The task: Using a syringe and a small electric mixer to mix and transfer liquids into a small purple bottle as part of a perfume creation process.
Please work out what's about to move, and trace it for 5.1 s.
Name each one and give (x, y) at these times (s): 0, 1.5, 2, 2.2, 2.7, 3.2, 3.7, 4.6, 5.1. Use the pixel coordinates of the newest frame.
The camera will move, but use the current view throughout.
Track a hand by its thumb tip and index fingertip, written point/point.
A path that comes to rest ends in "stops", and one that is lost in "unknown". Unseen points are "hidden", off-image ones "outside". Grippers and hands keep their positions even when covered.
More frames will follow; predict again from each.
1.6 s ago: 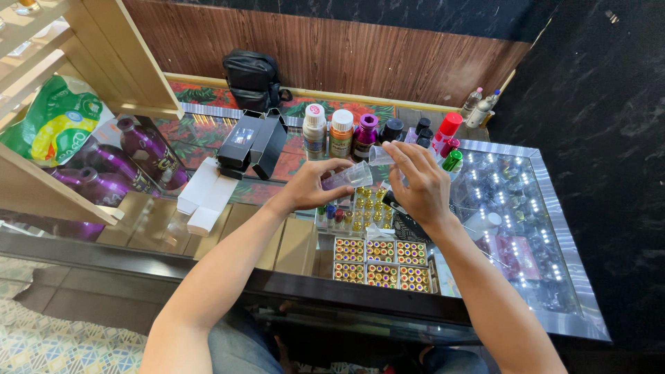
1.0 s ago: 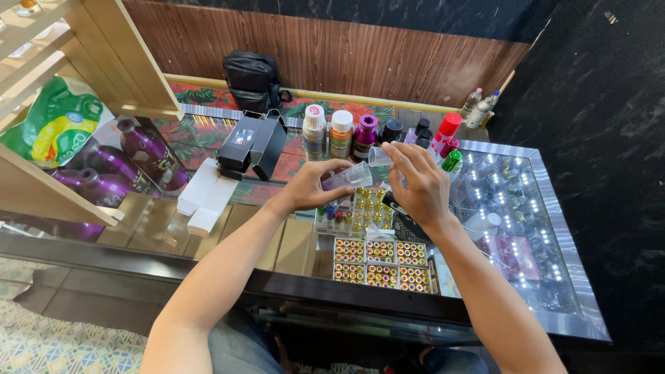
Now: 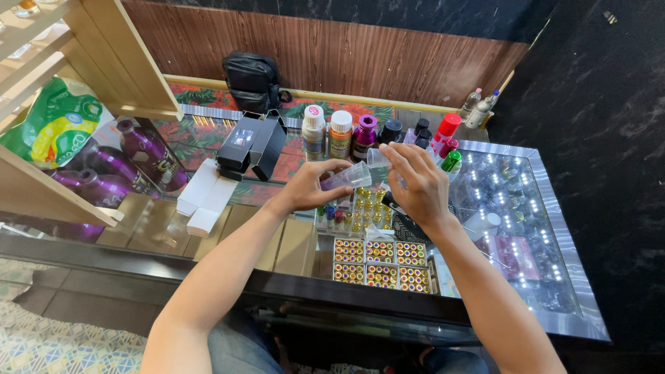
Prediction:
black handheld electric mixer: (398, 207) (398, 207) (398, 207) (398, 207) (398, 207) (398, 207) (401, 202) (417, 185) (418, 167)
left hand: (354, 189)/(354, 166) (354, 189)/(354, 166) (354, 186)/(352, 159) (357, 188)/(356, 157) (359, 200)/(359, 173) (356, 206)/(356, 181) (357, 205)/(358, 182) (358, 200)/(361, 180) (350, 194)/(354, 178)
right hand: (395, 164)/(381, 148) (387, 170)/(371, 160) (380, 168)/(388, 149) (374, 170)/(386, 151) (368, 175)/(382, 155) (393, 183)/(400, 184) (378, 196)/(388, 188) (410, 149)/(407, 152) (447, 142)/(443, 135)

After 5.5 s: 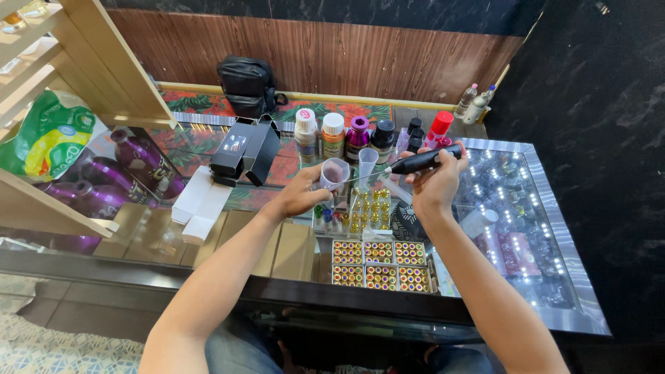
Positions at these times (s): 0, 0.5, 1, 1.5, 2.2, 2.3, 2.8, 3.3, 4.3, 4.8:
wide clear plastic measuring cup: (331, 178) (336, 180) (342, 188) stops
left hand: (328, 195)/(337, 184) (332, 196)/(338, 188) (345, 203)/(352, 181) stops
right hand: (445, 153)/(457, 144) (454, 146)/(474, 140) (442, 148)/(456, 139) (437, 151)/(452, 140) (418, 148)/(450, 140) stops

